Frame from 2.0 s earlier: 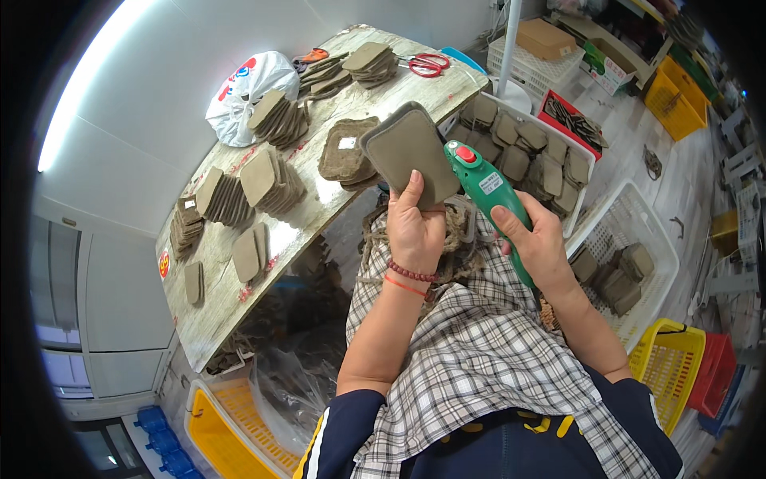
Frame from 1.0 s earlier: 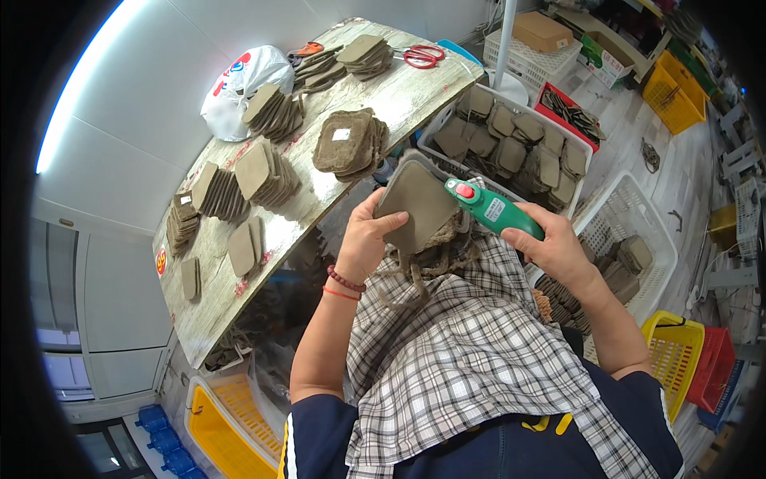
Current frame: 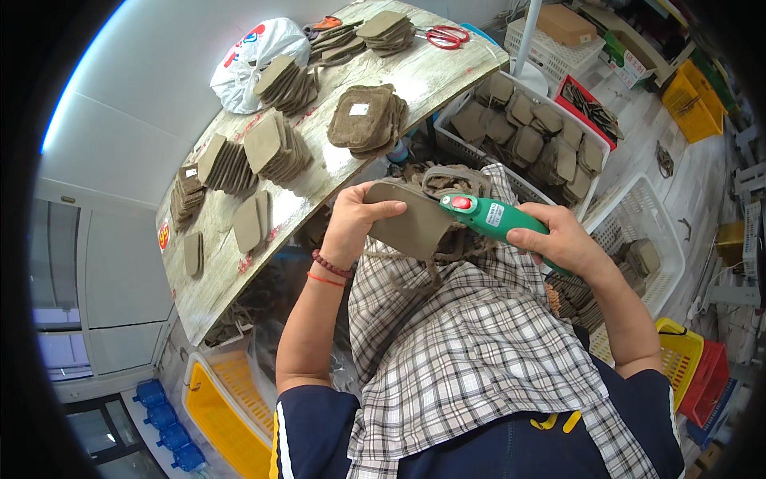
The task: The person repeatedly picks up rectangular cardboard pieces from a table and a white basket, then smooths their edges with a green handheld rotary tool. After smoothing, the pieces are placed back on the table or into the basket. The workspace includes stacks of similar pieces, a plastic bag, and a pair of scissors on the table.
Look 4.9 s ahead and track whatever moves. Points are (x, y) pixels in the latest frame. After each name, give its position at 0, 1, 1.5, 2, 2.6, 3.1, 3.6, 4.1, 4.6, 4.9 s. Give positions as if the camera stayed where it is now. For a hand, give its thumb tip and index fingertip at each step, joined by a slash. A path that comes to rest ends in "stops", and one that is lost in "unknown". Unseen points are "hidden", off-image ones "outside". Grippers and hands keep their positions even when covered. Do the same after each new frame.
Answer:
green electric cutter: (503, 220) (496, 200) (512, 204) (508, 201) (494, 180) (508, 176) (521, 158) (536, 186) (514, 190) (519, 200)
olive-brown rectangular piece: (409, 220) (251, 222) stops
olive-brown rectangular piece: (360, 115) (360, 115) (360, 115) (366, 108) (354, 99) (405, 96) (438, 126) (424, 149) (436, 183) (422, 198)
left hand: (403, 205)/(403, 193) (252, 229)/(235, 230) (370, 129)/(342, 113) (372, 123)/(354, 106) (349, 117)/(342, 108) (405, 116)/(399, 105) (437, 146)/(429, 130) (408, 161)/(404, 139) (423, 191)/(423, 172) (403, 194)/(402, 175)
right hand: (510, 235)/(506, 228) (504, 206)/(502, 211) (520, 214)/(515, 215) (517, 213)/(512, 215) (498, 196)/(493, 190) (509, 194)/(507, 181) (524, 174)/(519, 168) (542, 205)/(535, 192) (520, 207)/(516, 201) (526, 209)/(520, 214)

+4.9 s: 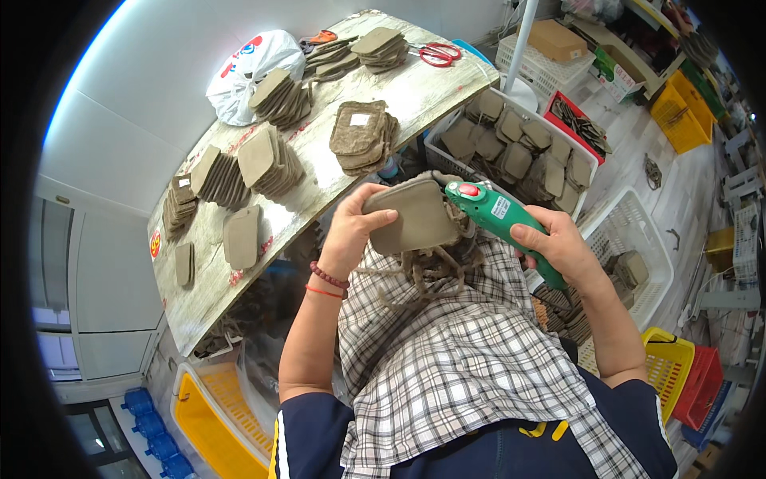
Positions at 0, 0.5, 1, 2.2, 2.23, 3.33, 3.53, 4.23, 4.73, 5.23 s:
green electric cutter: (506, 218) (491, 233) (451, 231) (496, 229) (496, 228) (506, 193) (513, 184) (524, 217) (508, 210) (509, 231)
olive-brown rectangular piece: (412, 216) (394, 230) (390, 265) (234, 236) stops
olive-brown rectangular piece: (359, 127) (359, 127) (359, 127) (359, 119) (359, 117) (420, 130) (437, 147) (422, 174) (431, 206) (396, 218)
left hand: (393, 211)/(392, 192) (384, 210)/(382, 200) (394, 243)/(395, 225) (364, 139)/(350, 123) (361, 138)/(350, 124) (424, 154)/(424, 138) (436, 169)/(436, 152) (405, 190)/(406, 160) (416, 218)/(420, 190) (382, 199)/(383, 190)
right hand: (513, 227)/(507, 231) (496, 246)/(491, 241) (457, 244)/(457, 242) (501, 240)/(498, 244) (500, 239)/(497, 242) (507, 209)/(503, 200) (515, 198)/(509, 193) (530, 238)/(526, 222) (514, 224)/(506, 222) (520, 242)/(514, 248)

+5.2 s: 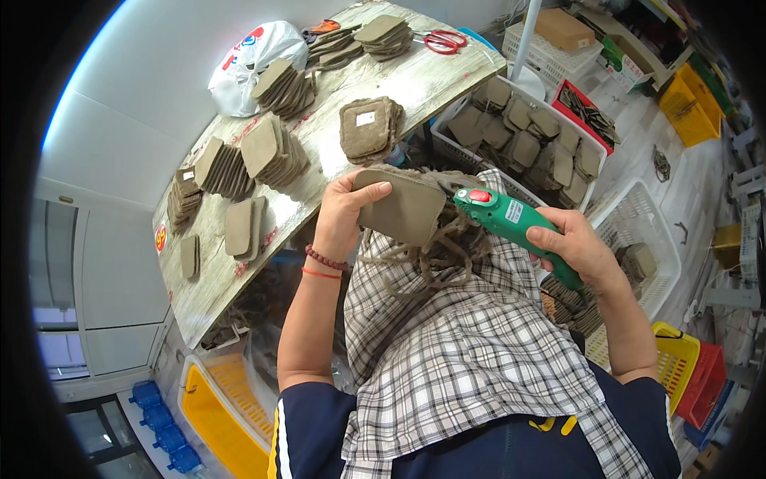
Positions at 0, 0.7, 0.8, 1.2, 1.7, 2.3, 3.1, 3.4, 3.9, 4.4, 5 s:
green electric cutter: (517, 220) (493, 227) (489, 226) (470, 228) (488, 226) (514, 225) (502, 218) (490, 193) (498, 194) (515, 179) (521, 215)
olive-brown rectangular piece: (401, 207) (408, 235) (408, 240) (404, 257) (253, 224) (237, 227) stops
olive-brown rectangular piece: (366, 125) (366, 125) (366, 125) (366, 125) (366, 125) (366, 125) (365, 124) (345, 119) (396, 124) (431, 155) (422, 189)
left hand: (388, 187)/(388, 178) (410, 215)/(410, 206) (409, 220)/(409, 210) (411, 237)/(412, 224) (238, 228)/(236, 221) (262, 216)/(250, 209) (350, 144)/(349, 123) (345, 134)/(335, 123) (401, 140)/(388, 127) (436, 171)/(428, 150) (408, 199)/(411, 166)
right hand: (529, 232)/(522, 237) (499, 242)/(494, 236) (495, 242)/(491, 238) (478, 238)/(475, 236) (490, 235)/(486, 231) (519, 235)/(516, 237) (508, 231)/(504, 229) (493, 210)/(490, 200) (501, 211)/(498, 201) (517, 195)/(511, 183) (526, 236)/(527, 213)

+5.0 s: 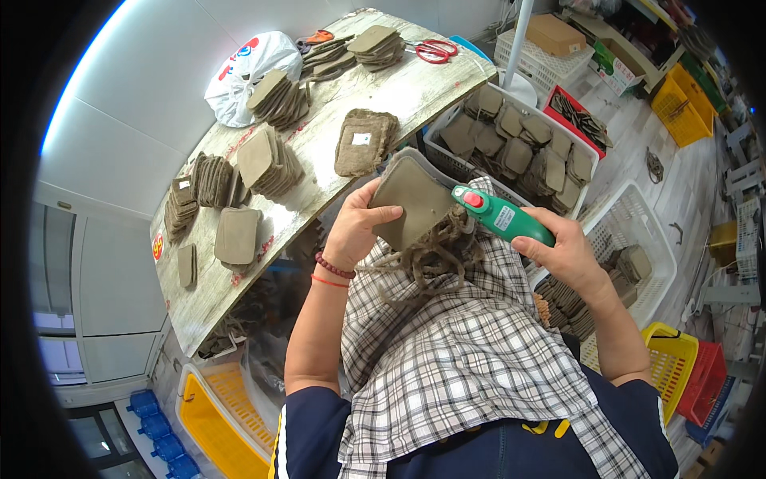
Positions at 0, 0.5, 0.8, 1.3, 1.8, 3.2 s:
green electric cutter: (511, 222) (494, 218) (497, 230) (481, 237) (471, 210) (507, 207)
olive-brown rectangular piece: (413, 199) (413, 228) (385, 225) (396, 240) (401, 232) (232, 241)
left hand: (400, 208)/(402, 176) (401, 236)/(412, 202) (373, 212)/(369, 201) (394, 228)/(394, 215) (392, 221)/(392, 206) (222, 242)/(220, 235)
right hand: (515, 242)/(517, 219) (499, 233)/(495, 229) (500, 244)/(497, 240) (488, 250)/(484, 243) (478, 218)/(472, 221) (513, 213)/(509, 214)

